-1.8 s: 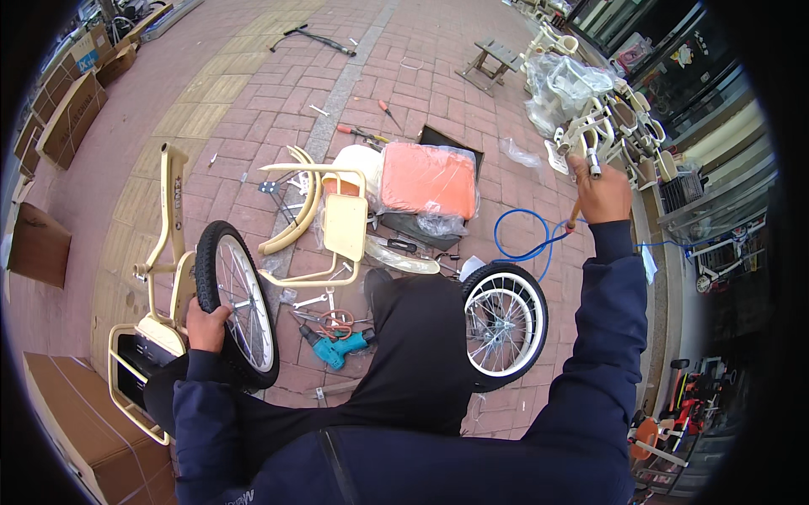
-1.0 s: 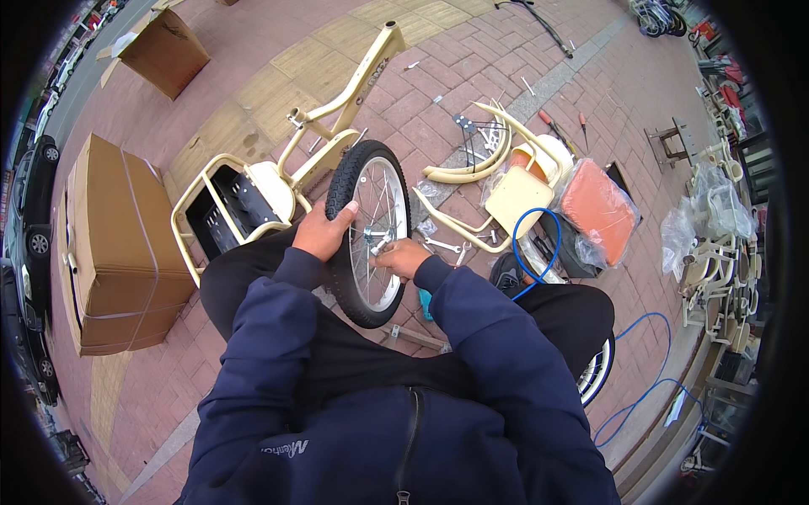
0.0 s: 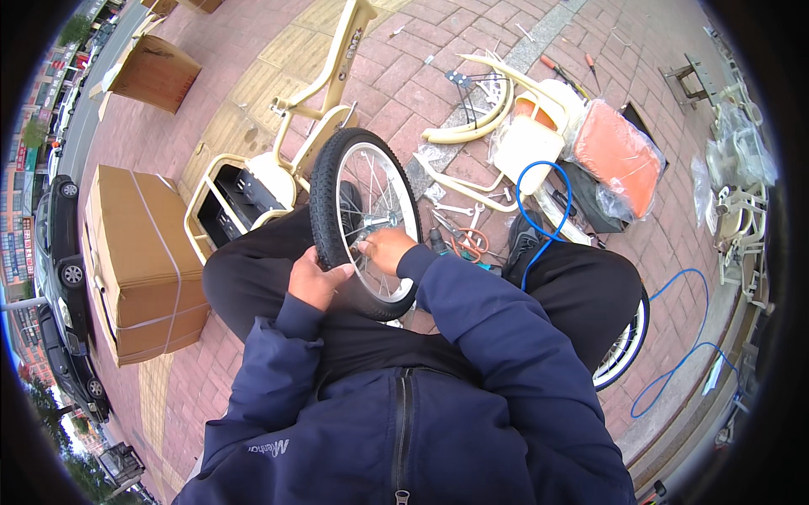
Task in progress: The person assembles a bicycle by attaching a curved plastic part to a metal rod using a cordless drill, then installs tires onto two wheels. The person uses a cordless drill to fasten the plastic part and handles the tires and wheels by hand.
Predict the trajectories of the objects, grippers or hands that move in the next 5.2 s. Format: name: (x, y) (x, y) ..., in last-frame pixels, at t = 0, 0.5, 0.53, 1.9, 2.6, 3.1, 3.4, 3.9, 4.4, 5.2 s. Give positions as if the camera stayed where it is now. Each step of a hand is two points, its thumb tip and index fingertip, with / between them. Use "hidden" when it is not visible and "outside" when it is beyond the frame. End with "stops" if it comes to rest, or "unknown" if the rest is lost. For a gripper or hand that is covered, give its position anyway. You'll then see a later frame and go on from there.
bicycle wheel with black tire and white rim: (364, 223) (366, 222) (365, 223) (366, 224) (367, 225) (365, 224) (365, 224) (370, 218) (403, 204) (376, 207)
yellow tire inflator with blue air hose: (367, 245) (362, 244) (362, 245) (354, 248) (351, 249) (351, 248) (352, 248) (387, 226) (427, 206) (395, 237)
left hand: (349, 267)/(340, 255) (343, 268)/(322, 259) (343, 267)/(321, 260) (337, 262)/(309, 267) (335, 258)/(317, 261) (336, 259)/(315, 263) (336, 259)/(315, 263) (350, 239)/(332, 243) (415, 221)/(418, 215) (366, 218)/(371, 217)
right hand: (360, 244)/(369, 251) (356, 244)/(365, 251) (356, 245)/(365, 251) (350, 245)/(360, 255) (348, 247)/(356, 257) (347, 248)/(356, 258) (347, 249)/(355, 256) (373, 224)/(385, 235) (411, 245)/(417, 213) (369, 257)/(393, 242)

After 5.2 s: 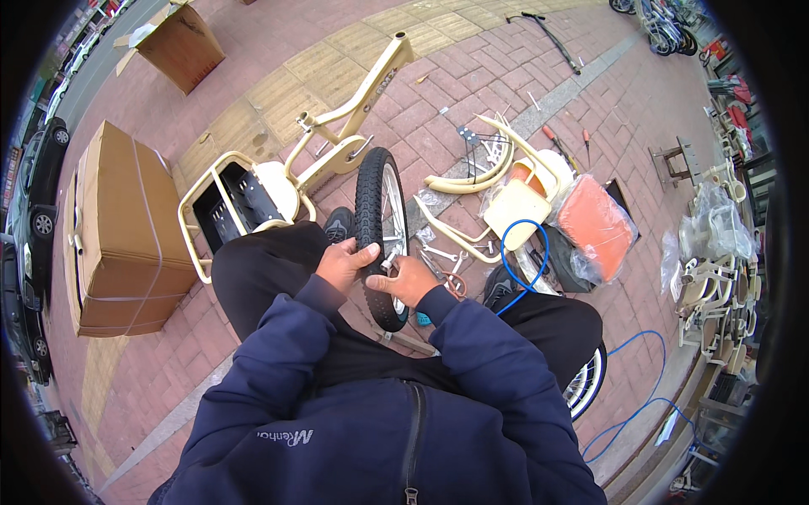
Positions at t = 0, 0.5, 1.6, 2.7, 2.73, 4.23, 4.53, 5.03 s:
yellow tire inflator with blue air hose: (393, 268) (411, 264) (372, 247) (391, 246) (401, 245) (396, 308) stops
left hand: (373, 246)/(375, 246) (398, 270)/(399, 259) (339, 235)/(344, 245) (342, 235)/(347, 247) (341, 231)/(348, 242) (369, 213)/(364, 210) (357, 202)/(348, 219) (364, 212)/(355, 226)
right hand: (369, 282)/(388, 273) (386, 292)/(402, 283) (364, 252)/(364, 254) (379, 245)/(377, 255) (388, 242)/(385, 254) (405, 257)/(399, 260) (382, 226)/(378, 233) (370, 221)/(366, 232)

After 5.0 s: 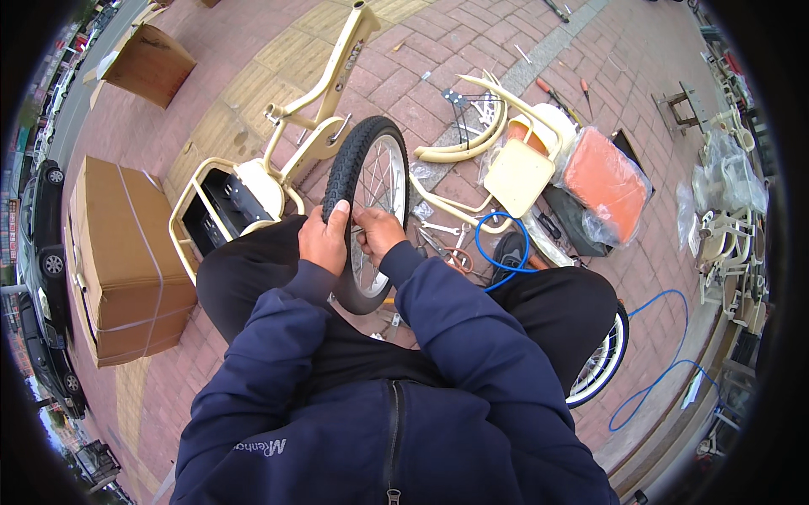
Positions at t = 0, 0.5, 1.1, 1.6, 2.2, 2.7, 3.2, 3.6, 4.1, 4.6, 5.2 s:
bicycle wheel with black tire and white rim: (367, 212) (365, 213) (360, 212) (362, 200) (360, 200) (373, 210) (367, 207) (339, 143) (315, 130) (324, 121) (322, 119)
bicycle wheel with black tire and white rim: (599, 356) (599, 356) (599, 356) (599, 356) (599, 356) (599, 356) (599, 356) (599, 356) (588, 353) (580, 351) (667, 361)
left hand: (342, 202)/(337, 217) (342, 204)/(337, 216) (339, 202)/(335, 211) (335, 183)/(331, 192) (342, 194)/(331, 190) (362, 200)/(349, 208) (348, 182)/(335, 195) (312, 100)/(302, 109) (258, 110)/(253, 89) (302, 77)/(300, 60) (394, 141)/(396, 116)
right hand: (355, 208)/(353, 220) (357, 212)/(350, 222) (356, 200)/(346, 225) (348, 202)/(350, 206) (353, 208)/(355, 211) (378, 210)/(379, 210) (491, 157)/(486, 153) (470, 189)/(472, 168) (642, 176)/(627, 159) (522, 347)/(540, 353) (667, 378)/(661, 381)

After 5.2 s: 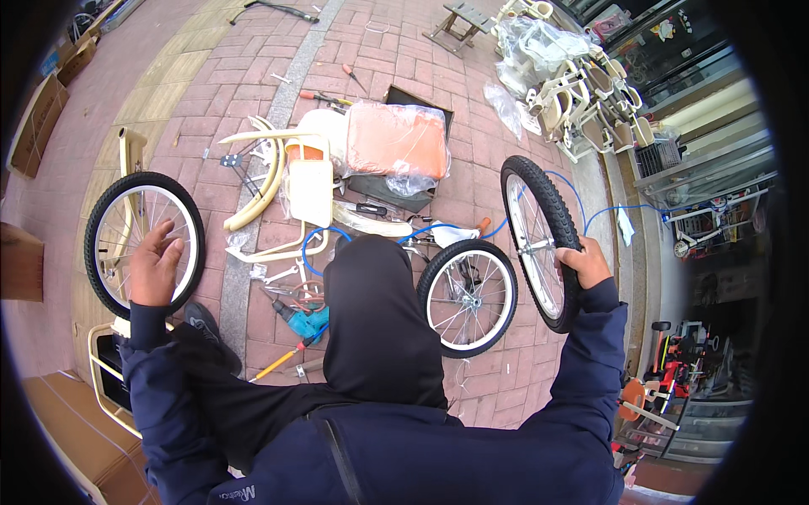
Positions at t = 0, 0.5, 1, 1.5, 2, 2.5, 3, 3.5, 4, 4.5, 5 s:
bicycle wheel with black tire and white rim: (541, 244) hidden (139, 349) (169, 313) (194, 341) (205, 318) stops
left hand: (178, 244)/(172, 222) (210, 241)/(207, 218) (120, 254)/(144, 255) (245, 349)/(227, 315) (157, 287)/(171, 294) (179, 321)/(194, 329) (182, 325)/(190, 333) stops
right hand: (560, 254)/(559, 259) (297, 192)/(297, 166) (218, 384)/(214, 345) (196, 251)/(198, 254) (216, 385)/(208, 349) (203, 317)/(204, 329) (199, 325)/(200, 331) stops

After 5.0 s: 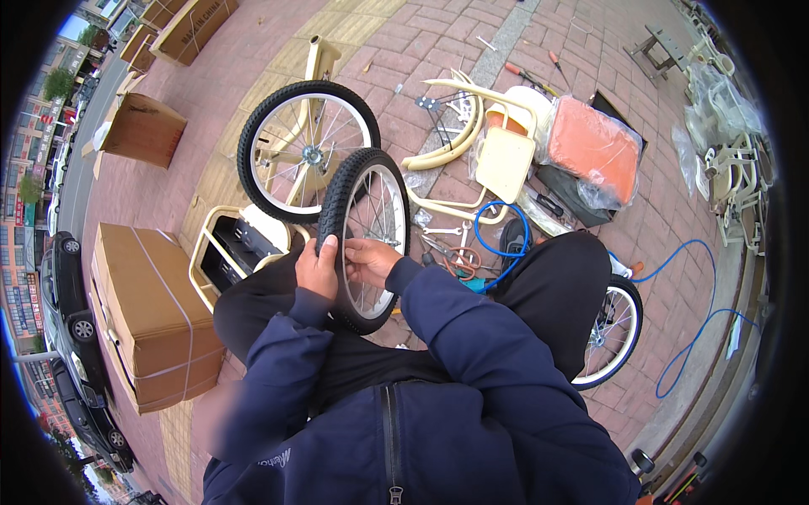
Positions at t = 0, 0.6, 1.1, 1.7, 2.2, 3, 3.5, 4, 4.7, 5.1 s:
bicycle wheel with black tire and white rim: (364, 240) (364, 240) (364, 238) (364, 237) (364, 236) (367, 235) (363, 233) (354, 214) (352, 218) (357, 233)
yellow tire inflator with blue air hose: (396, 311) (396, 311) (396, 311) (396, 311) (396, 311) (396, 311) (396, 311) (406, 312) (446, 302) (472, 195)
left hand: (330, 237)/(329, 245) (333, 235)/(332, 244) (337, 233)/(334, 244) (335, 232)/(333, 241) (333, 229)/(332, 238) (336, 227)/(333, 238) (334, 216)/(331, 226) (315, 169)/(316, 189) (340, 184)/(336, 174) (358, 207)/(347, 173)
right hand: (344, 246)/(336, 251) (347, 248)/(341, 249) (352, 241)/(348, 243) (351, 248)/(347, 244) (349, 248)/(348, 242) (352, 246)/(352, 239) (394, 223)/(395, 220) (432, 301)/(435, 300) (516, 278)/(509, 274) (536, 260)/(528, 254)

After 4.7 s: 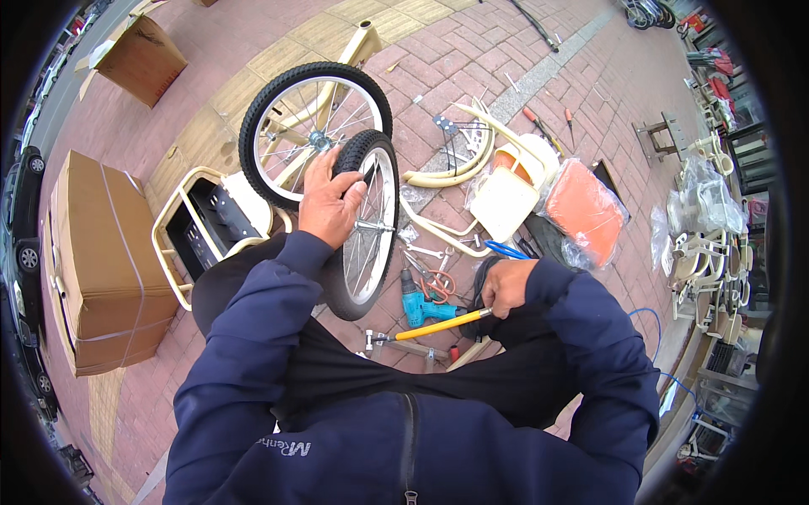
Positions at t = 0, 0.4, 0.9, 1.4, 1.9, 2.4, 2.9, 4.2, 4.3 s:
bicycle wheel with black tire and white rim: (362, 225) (373, 246) (375, 246) (350, 242) stops
yellow tire inflator with blue air hose: (436, 327) (493, 236) (437, 276) (369, 250) (345, 264) (339, 270) stops
left hand: (360, 186)/(356, 174) (387, 221)/(376, 180) (402, 240)/(397, 218) (323, 232)/(306, 223) (317, 244)/(299, 228) (306, 263)/(287, 245) (302, 262)/(287, 252) (308, 268)/(287, 256) (308, 268)/(287, 256)
right hand: (501, 316)/(493, 310) (526, 305)/(520, 299) (439, 292)/(451, 300) (366, 253)/(371, 260) (337, 268)/(339, 279) (338, 268)/(334, 290) (332, 283)/(330, 285) (326, 274)/(331, 278) (326, 274)/(331, 278)

